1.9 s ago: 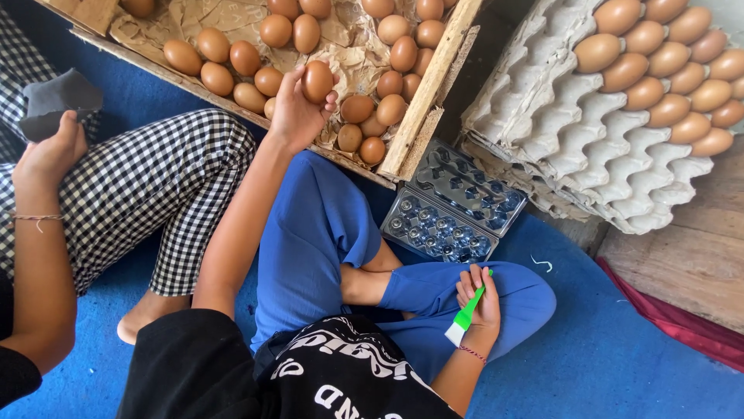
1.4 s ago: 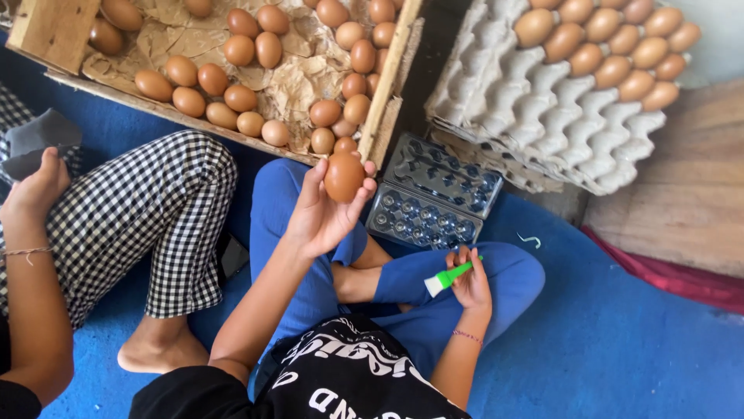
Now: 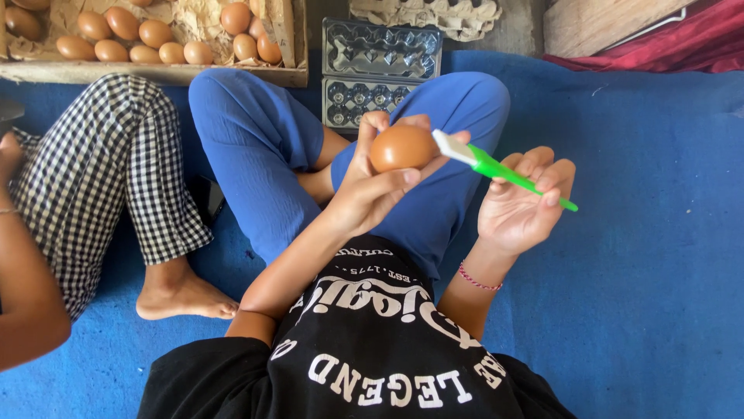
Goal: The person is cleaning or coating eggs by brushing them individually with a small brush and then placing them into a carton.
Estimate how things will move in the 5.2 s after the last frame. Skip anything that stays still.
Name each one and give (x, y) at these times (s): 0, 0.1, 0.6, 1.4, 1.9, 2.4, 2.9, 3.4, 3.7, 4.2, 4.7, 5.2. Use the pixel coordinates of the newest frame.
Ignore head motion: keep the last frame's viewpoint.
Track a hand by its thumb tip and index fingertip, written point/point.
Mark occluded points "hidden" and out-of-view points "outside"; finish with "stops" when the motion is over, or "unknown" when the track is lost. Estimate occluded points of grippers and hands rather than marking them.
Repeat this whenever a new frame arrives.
brown egg: (402, 150) (397, 154) (385, 167) (364, 150) (374, 141) (380, 149) (391, 173) (390, 175) (393, 175) (388, 177) (383, 172) (382, 170)
green brush with white bristles: (500, 170) (500, 179) (496, 192) (479, 189) (473, 187) (492, 158) (537, 70) (514, 106) (493, 114) (523, 93) (481, 103) (474, 95)
left hand: (414, 177)/(385, 125) (405, 179)/(387, 113) (382, 163)/(411, 132) (336, 113)/(378, 110) (354, 101)/(400, 93) (359, 101)/(424, 99) (366, 110)/(453, 150) (370, 111)/(454, 150) (375, 116)/(455, 151) (391, 144)/(433, 116) (380, 119)/(430, 125) (376, 118)/(430, 118)
right hand: (560, 190)/(546, 188) (558, 198)/(543, 197) (591, 206)/(559, 216) (592, 214)/(537, 205) (556, 179)/(511, 200) (598, 161)/(540, 164) outside/(588, 12) (572, 29)/(548, 38) (539, 35)/(504, 61) (584, 12)/(548, 28) (520, 28)/(498, 64) (549, 36)/(485, 61)

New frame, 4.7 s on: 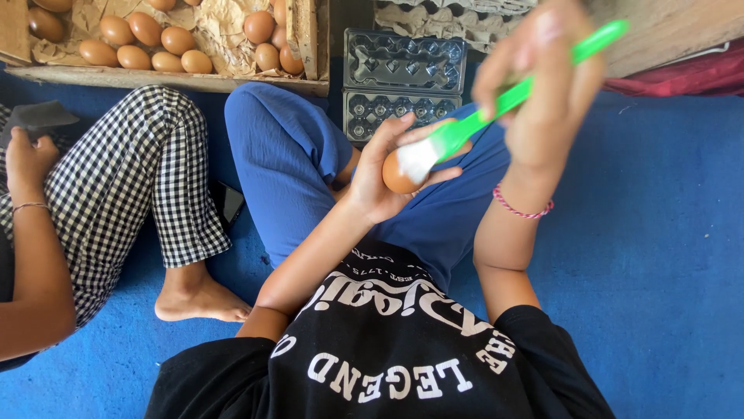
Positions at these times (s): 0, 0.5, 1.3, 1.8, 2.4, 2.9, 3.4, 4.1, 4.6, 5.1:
brown egg: (403, 171) (403, 168) (381, 146) (394, 140) (403, 146) (407, 153) (408, 150) (408, 146) (402, 163) (412, 168)
green brush with white bristles: (506, 101) (499, 92) (491, 209) (441, 221) (464, 216) (475, 218) (491, 233) (528, 212) (476, 195) (516, 223)
left hand: (402, 118)/(453, 124) (398, 117)/(452, 117) (373, 103)/(398, 80) (390, 103)/(412, 82) (403, 105)/(418, 92) (410, 111)/(426, 101) (406, 110)/(422, 102) (401, 186)/(416, 105) (412, 198)/(404, 126) (417, 205)/(409, 133)
right hand: (549, 24)/(524, 61) (579, 31)/(511, 58) (592, 277)/(535, 236) (489, 289)/(458, 246) (527, 275)/(492, 244) (535, 264)/(507, 246) (557, 267)/(522, 253) (622, 245)/(575, 227) (502, 209)/(494, 203) (582, 236)/(542, 230)

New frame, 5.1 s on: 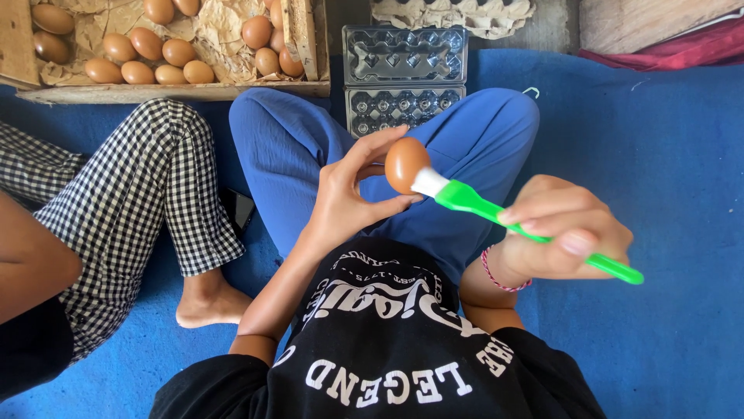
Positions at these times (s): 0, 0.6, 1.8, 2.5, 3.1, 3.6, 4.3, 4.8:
brown egg: (407, 165) (401, 155) (392, 152) (400, 159) (389, 162) (396, 159) (393, 160) (387, 155)
green brush with white bristles: (511, 221) (493, 187) (528, 173) (535, 188) (489, 216) (488, 195) (431, 160) (489, 200)
left hand: (414, 203)/(401, 129) (414, 198)/(396, 121) (402, 197)/(387, 109) (408, 202)/(399, 120) (379, 125)/(411, 110) (385, 121)/(414, 104) (359, 117)/(414, 108) (379, 115)/(409, 92)
right hand: (581, 234)/(541, 227) (553, 201)/(529, 195) (654, 175)/(591, 180) (660, 191)/(589, 192) (576, 219)/(522, 221) (544, 224)/(531, 212) (398, 158)/(439, 165) (559, 230)/(525, 214)

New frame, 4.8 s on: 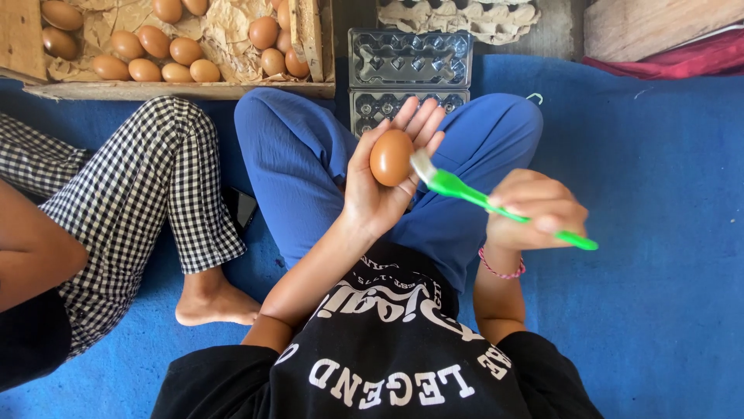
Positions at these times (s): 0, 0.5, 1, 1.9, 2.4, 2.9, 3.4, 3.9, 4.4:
brown egg: (392, 157) (393, 152) (400, 152) (407, 163) stops
green brush with white bristles: (494, 204) (462, 156) (449, 151) (492, 149) (569, 160) (479, 251) (463, 155) (369, 136) (370, 138)
left hand: (385, 118)/(415, 95) (380, 122)/(415, 90) (376, 118)/(421, 91) (384, 109)/(435, 82) (401, 117)/(439, 81) (395, 115)/(427, 80) (395, 115)/(429, 85) (385, 122)/(402, 122) (384, 124)/(409, 122)
right hand: (565, 235)/(530, 218) (405, 176)/(422, 126) (397, 185)/(408, 121) (405, 186)/(409, 131) (673, 180)/(576, 139) (538, 297)/(493, 265) (436, 163)/(431, 154) (321, 144)/(380, 127) (336, 159)/(368, 144)

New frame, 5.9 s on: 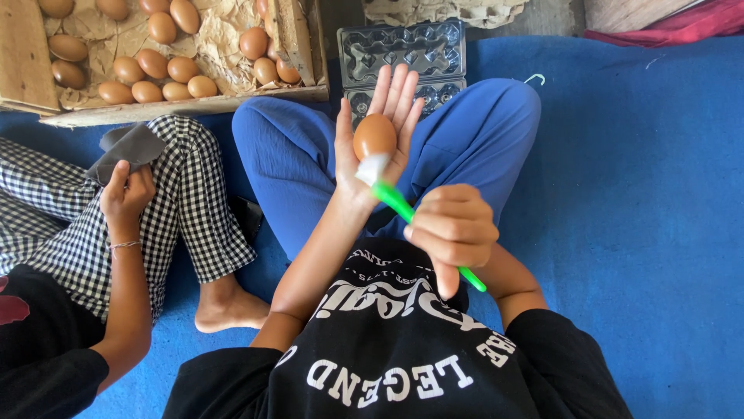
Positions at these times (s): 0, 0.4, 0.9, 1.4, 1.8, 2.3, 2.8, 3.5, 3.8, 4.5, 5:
brown egg: (374, 140) (373, 141) (385, 144) (453, 147) (405, 145) (412, 157) (414, 171) (403, 120) outside outside outside
green brush with white bristles: (414, 218) (504, 146) (443, 132) (416, 140) (475, 127) (452, 155) (376, 160) (426, 152) (449, 154) (410, 163) (407, 171)
left hand: (344, 97)/(386, 65) (345, 96)/(381, 65) (354, 98)/(403, 58) (338, 115)/(357, 94) (339, 129)/(365, 105) (407, 214)/(394, 127) (413, 200)/(406, 131) (410, 154)/(395, 80) (416, 50)/outside outside outside
right hand: (444, 297)/(411, 239) (508, 134)/(476, 119) (374, 176)/(387, 113) (444, 213)/(427, 111) (379, 158)/(411, 96) (382, 180)/(408, 113) (393, 226)/(389, 150) (428, 194)/(419, 84) (486, 160)/(461, 97) (443, 139)/(407, 127) (426, 150)/(401, 139)

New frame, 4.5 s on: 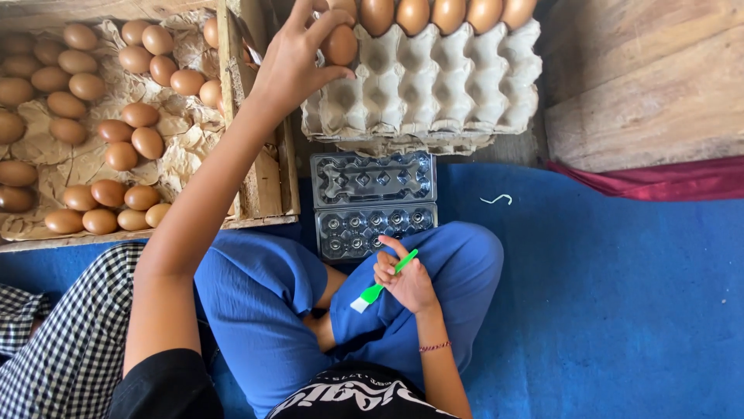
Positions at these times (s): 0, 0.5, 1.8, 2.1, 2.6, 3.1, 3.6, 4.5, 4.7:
brown egg: (338, 44) (337, 65) (335, 55) (335, 55) (335, 55) (335, 55) hidden hidden hidden
green brush with white bristles: (385, 280) (382, 289) (383, 263) (282, 213) (174, 122) (202, 134) (132, 146) (467, 344) (436, 336)
brown egg: (187, 81) (187, 81) (187, 81) (187, 81) (167, 110) (148, 137) (129, 163) (386, 336) (359, 331)
left hand: (350, 77)/(347, 20) (344, 93)/(340, 36) (213, 255)/(216, 249) (240, 330)/(227, 327) (249, 329)/(215, 331) (241, 337)/(237, 328) (237, 313)/(199, 312) (375, 315)/(419, 284) (336, 310)/(374, 276)
right hand: (416, 259)/(380, 238) (401, 269)/(374, 250) (374, 227)/(354, 236) (229, 184)/(232, 197) (176, 146)/(192, 130) (223, 140)/(230, 137) (126, 186)/(125, 160) (406, 379)/(377, 355) (382, 368)/(352, 358)

